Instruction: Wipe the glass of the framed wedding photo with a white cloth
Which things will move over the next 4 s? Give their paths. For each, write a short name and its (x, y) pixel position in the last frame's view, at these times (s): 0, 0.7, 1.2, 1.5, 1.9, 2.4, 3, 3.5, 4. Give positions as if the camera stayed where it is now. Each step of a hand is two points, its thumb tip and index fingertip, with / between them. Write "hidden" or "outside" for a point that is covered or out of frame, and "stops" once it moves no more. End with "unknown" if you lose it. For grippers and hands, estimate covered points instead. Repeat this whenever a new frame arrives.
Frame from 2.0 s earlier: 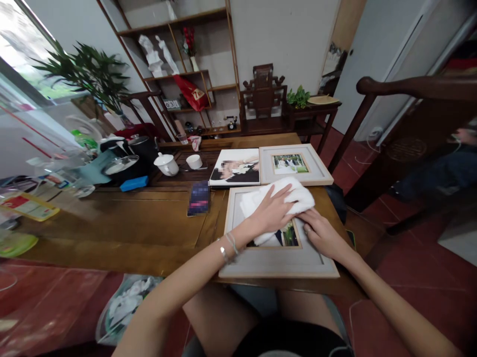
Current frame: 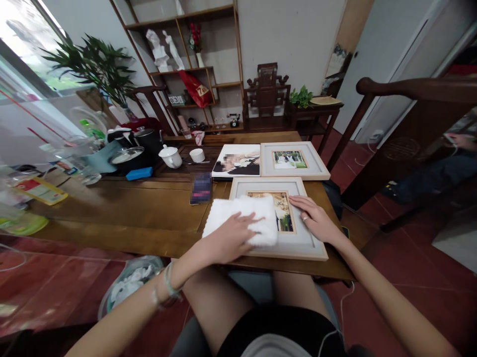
white cloth: (240, 221) (249, 201) (247, 187) (247, 209) (246, 212) (246, 210) (243, 185) (248, 237) (261, 218)
left hand: (253, 244)/(262, 239) (249, 223)/(263, 214) (252, 206)/(258, 196) (255, 231)/(263, 222) (251, 233)/(259, 221) (257, 232)/(264, 223) (253, 202)/(259, 191) (263, 258)/(271, 243) (276, 242)/(278, 231)

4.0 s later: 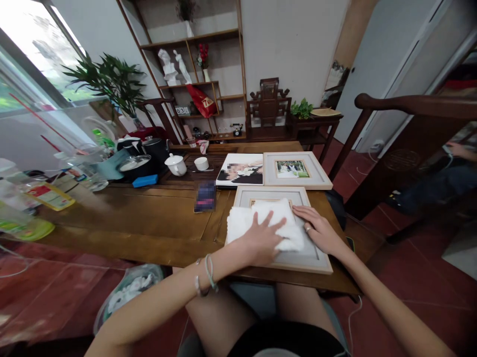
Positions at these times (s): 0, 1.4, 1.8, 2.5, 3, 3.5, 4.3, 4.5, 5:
white cloth: (265, 227) (279, 197) (239, 196) (253, 189) (260, 227) (254, 202) (253, 201) (249, 238) (250, 193)
left hand: (280, 252)/(282, 241) (282, 208)/(296, 207) (239, 210)/(254, 208) (252, 206)/(264, 200) (258, 250)/(270, 241) (251, 221)/(266, 213) (253, 218)/(267, 210) (249, 263)/(268, 250) (261, 211)/(264, 199)

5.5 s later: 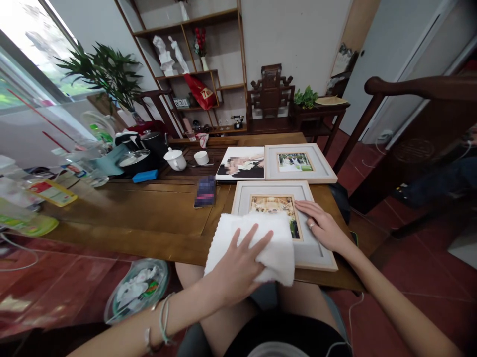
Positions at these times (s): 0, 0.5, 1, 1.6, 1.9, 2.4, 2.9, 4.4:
white cloth: (251, 248) (248, 185) (262, 247) (270, 224) (290, 260) (278, 188) (269, 190) (256, 220)
left hand: (268, 281)/(269, 264) (266, 200)/(265, 190) (277, 279)/(281, 266) (292, 250)/(290, 239) (321, 303)/(318, 282) (276, 203)/(293, 193) (272, 203)/(285, 201) (257, 242)/(270, 238)

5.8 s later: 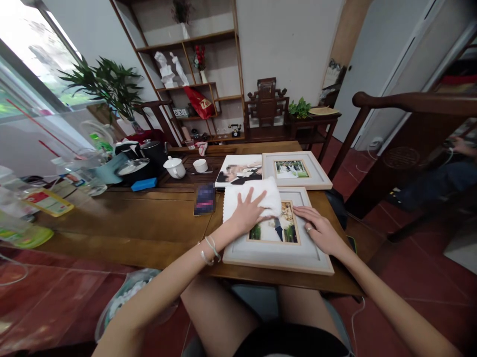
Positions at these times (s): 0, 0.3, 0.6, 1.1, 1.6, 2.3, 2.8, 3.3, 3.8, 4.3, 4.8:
white cloth: (252, 200) (248, 245) (255, 222) (258, 220) (257, 215) (284, 256) (288, 256) (250, 215) (282, 194) (244, 199) (287, 252)
left hand: (269, 218)/(265, 212) (267, 277)/(264, 263) (267, 243)/(272, 233) (276, 245)/(274, 236) (272, 236)/(276, 227) (305, 290)/(310, 270) (316, 286)/(314, 271) (268, 232)/(268, 225) (282, 207)/(300, 205) (250, 215)/(260, 211) (316, 281)/(312, 268)

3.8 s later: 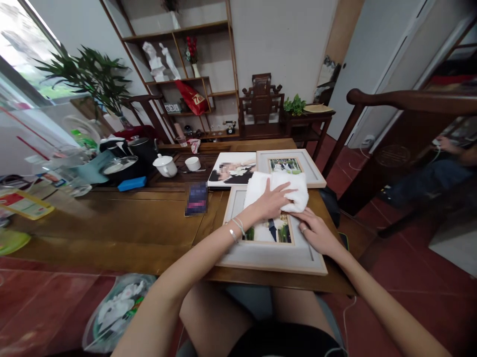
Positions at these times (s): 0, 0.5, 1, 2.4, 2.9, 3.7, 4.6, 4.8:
white cloth: (276, 193) (237, 199) (280, 253) (253, 228) (248, 203) (244, 202) (245, 205) (245, 196)
left hand: (276, 206)/(294, 204) (243, 215)/(254, 211) (309, 283)/(305, 269) (276, 256)/(273, 244) (265, 222)/(262, 214) (257, 223)/(260, 211) (258, 222)/(262, 209) (258, 212)/(261, 202)

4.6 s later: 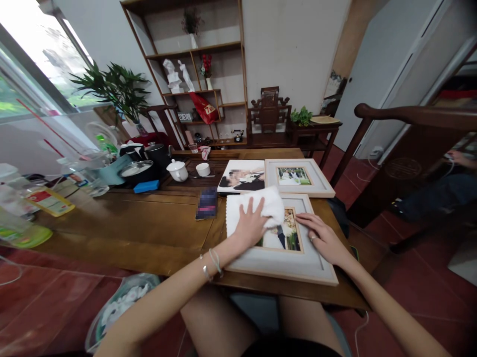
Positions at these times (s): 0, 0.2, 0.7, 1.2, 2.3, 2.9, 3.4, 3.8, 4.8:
white cloth: (254, 211) (254, 203) (263, 229) (273, 244) (252, 233) (257, 238) (252, 204) (258, 232) (273, 206)
left hand: (267, 229)/(271, 216) (267, 219)/(270, 209) (278, 252)/(282, 238) (288, 274)/(294, 260) (264, 256)/(268, 248) (267, 265)/(277, 254) (265, 221)/(269, 210) (272, 258)/(278, 247) (280, 222)/(288, 214)

